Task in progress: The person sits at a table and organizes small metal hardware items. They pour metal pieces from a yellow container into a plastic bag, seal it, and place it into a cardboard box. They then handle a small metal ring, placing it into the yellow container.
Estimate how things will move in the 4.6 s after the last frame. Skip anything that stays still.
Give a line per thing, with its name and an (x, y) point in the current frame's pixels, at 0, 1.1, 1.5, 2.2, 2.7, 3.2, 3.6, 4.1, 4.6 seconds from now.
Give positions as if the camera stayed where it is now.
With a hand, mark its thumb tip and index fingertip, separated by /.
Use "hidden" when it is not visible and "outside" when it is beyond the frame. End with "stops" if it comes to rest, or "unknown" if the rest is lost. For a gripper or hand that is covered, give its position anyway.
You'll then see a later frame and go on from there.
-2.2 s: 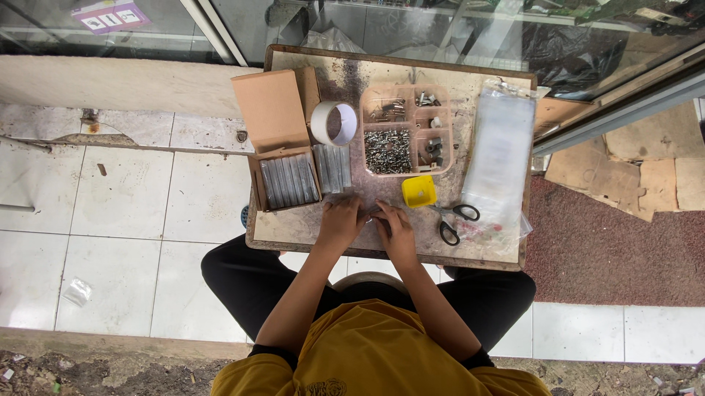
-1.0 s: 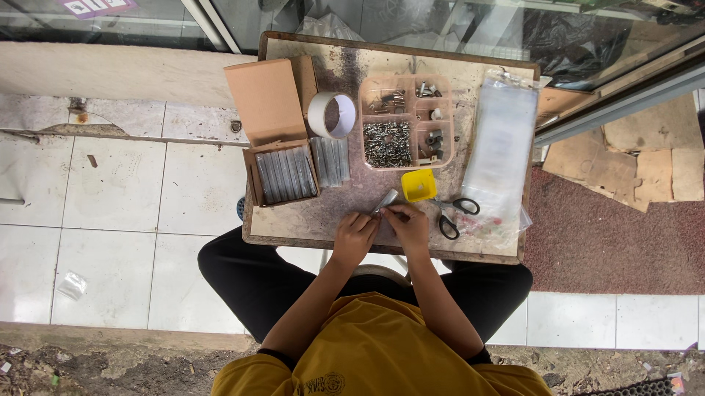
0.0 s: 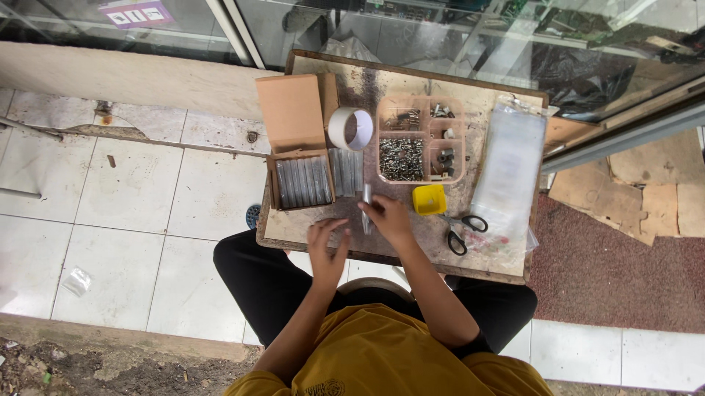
open cardboard box with hinged lid: (301, 178) (313, 234) (385, 224) (370, 235) (377, 233) (384, 231) (395, 217) (405, 212) (403, 213)
clear compartment organizer of metal parts: (421, 140) (421, 140) (421, 140) (419, 127) (424, 107) stops
small yellow container: (428, 199) (428, 199) (428, 199) (428, 199) (432, 195) (511, 170) stops
black-handled scissors: (458, 227) (458, 227) (458, 227) (458, 227) (458, 227) (458, 227) (470, 223) (486, 219) (483, 217)
rolled plastic packet of metal parts: (367, 205) (357, 176) stops
left hand: (346, 230)/(347, 220) (290, 262)/(297, 266) (353, 240)/(353, 233) (338, 250)/(345, 264) (344, 245)/(351, 260) (351, 241)/(356, 255) (364, 226)/(365, 224) (382, 220)/(369, 213) (351, 202)/(353, 203)
right hand: (359, 203)/(367, 207) (342, 236)/(340, 218) (419, 236)/(419, 222) (452, 174)/(447, 168) (414, 208)/(450, 165) (500, 176)/(549, 159) (439, 229)/(438, 218) (471, 212)/(471, 195) (465, 218)/(462, 206)

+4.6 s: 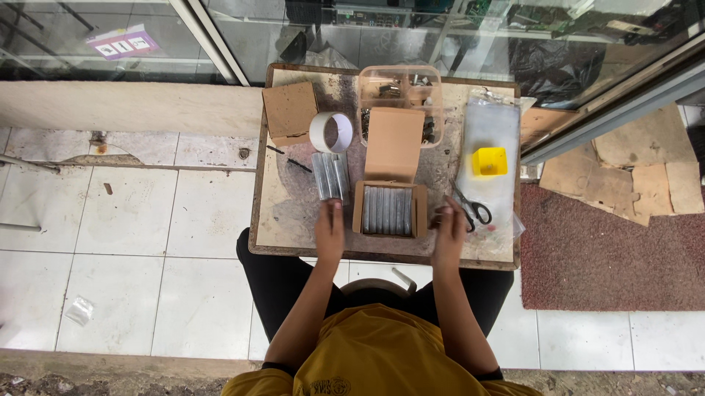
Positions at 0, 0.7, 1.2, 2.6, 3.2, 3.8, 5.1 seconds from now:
rolled plastic packet of metal parts: (344, 179) (343, 187) (343, 193) stops
rolled plastic packet of metal parts: hidden hidden hidden hidden (305, 199) (387, 207) hidden
rolled plastic packet of metal parts: hidden hidden hidden hidden hidden (303, 202) (373, 219)
left hand: (338, 203)/(340, 204) (347, 182)/(313, 158) (341, 193)/(309, 177) (367, 228)/(363, 220) (328, 214)/(319, 215) (346, 224)/(339, 211) (372, 231)/(370, 216)
right hand: (449, 210)/(446, 198) (468, 229)/(462, 222) (454, 226)/(447, 221) (371, 212)/(372, 208) (374, 213)/(369, 202) (385, 208)/(388, 203) (370, 218)/(371, 209)

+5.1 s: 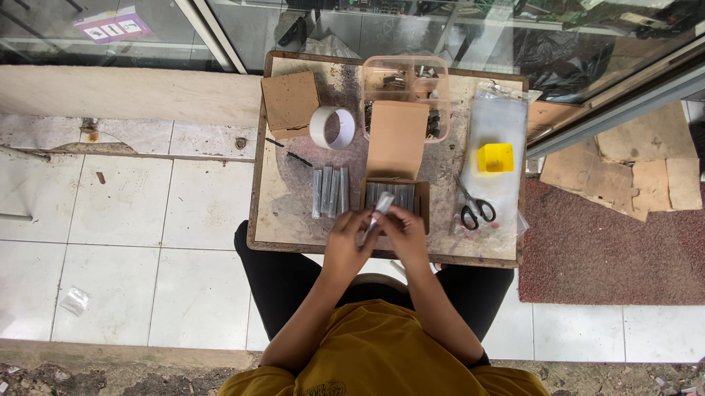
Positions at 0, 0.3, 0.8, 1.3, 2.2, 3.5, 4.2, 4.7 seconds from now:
rolled plastic packet of metal parts: (377, 216) (394, 203) (391, 205) (387, 204) hidden hidden hidden hidden
rolled plastic packet of metal parts: (316, 192) (316, 192) (316, 192) (316, 192) (316, 191) (403, 212) (395, 207) (397, 207)
left hand: (375, 227)/(373, 212) (391, 226)/(391, 214) (387, 231)/(375, 214) (390, 236)/(386, 221) (321, 197)/(308, 190) (388, 242)/(394, 225) (388, 245)/(383, 220) (395, 246)/(384, 223)
right hand: (372, 214)/(373, 204) (394, 200)/(400, 184) (383, 204)/(387, 182) (386, 200)/(384, 191) (443, 203)/(435, 193) (402, 215)/(410, 202) (387, 209)/(394, 187) (389, 206)/(385, 189)

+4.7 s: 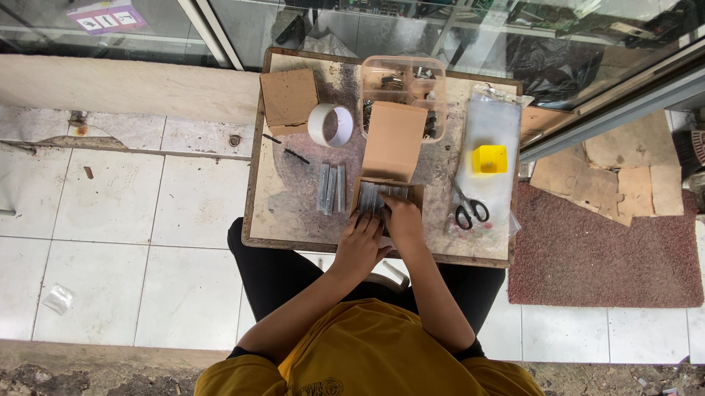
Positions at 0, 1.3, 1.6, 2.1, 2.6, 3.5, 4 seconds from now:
rolled plastic packet of metal parts: (323, 188) (323, 189) (321, 190) (317, 190) (414, 217) (402, 209) (402, 209)
left hand: (391, 246)/(381, 224) (325, 202)/(314, 198) (319, 199)/(312, 200) (316, 202)/(311, 200) (391, 233)/(397, 217) (383, 246)/(380, 228) (358, 229)/(362, 218)
right hand: (385, 207)/(381, 190) (396, 231)/(381, 217) (401, 229)/(384, 213) (419, 224)/(403, 211) (409, 221)/(414, 218) (387, 213)/(395, 194) (389, 219)/(392, 203)

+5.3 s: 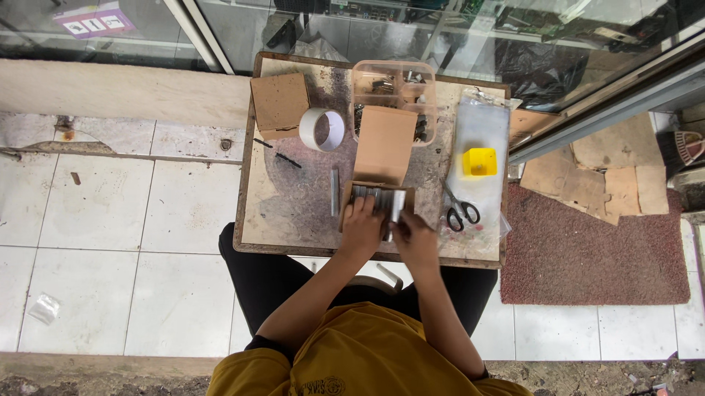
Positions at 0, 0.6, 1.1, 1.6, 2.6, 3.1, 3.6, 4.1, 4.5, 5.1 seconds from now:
rolled plastic packet of metal parts: (335, 191) (335, 191) (335, 191) (337, 196) (394, 213) (394, 214) hidden hidden hidden hidden
left hand: (384, 221)/(383, 214) (388, 216)/(391, 200) (391, 224)/(391, 204) (394, 229)/(389, 215) (390, 229)/(389, 205) (385, 222)/(389, 206) (359, 222)/(366, 214) (375, 239)/(379, 229) (370, 238)/(375, 231) (377, 248)/(372, 223)
right hand: (389, 225)/(397, 214) (395, 229)/(395, 225) (404, 193)/(405, 190) (331, 184)/(330, 160) (400, 202)/(397, 191) (401, 209)/(398, 204) (377, 233)/(366, 212) (380, 200)/(367, 184) (372, 205)/(359, 184) (378, 207)/(363, 189)

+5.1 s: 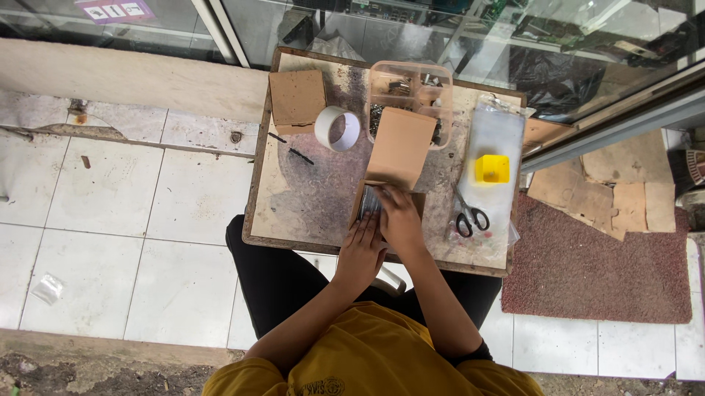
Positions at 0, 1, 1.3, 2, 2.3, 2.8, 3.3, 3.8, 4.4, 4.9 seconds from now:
open cardboard box with hinged lid: (387, 213) (391, 210) (390, 213) (368, 214) (367, 211) (366, 212) (364, 211) (364, 208) (365, 213) (366, 217)
left hand: (385, 248)/(382, 223) (401, 270)/(395, 214) (405, 258)/(395, 217) (326, 200)/(326, 190) (334, 216)/(330, 201) (343, 218)/(332, 202) (375, 221)/(373, 195) (380, 229)/(373, 197) (367, 204)/(363, 188) (344, 191)/(351, 185)
right hand: (388, 207)/(375, 188) (400, 226)/(394, 221) (411, 222)/(397, 211) (393, 228)/(385, 214) (348, 240)/(354, 241) (363, 238)/(345, 221) (389, 205)/(381, 192) (376, 206)/(377, 187) (405, 234)/(409, 253) (372, 248)/(369, 267)

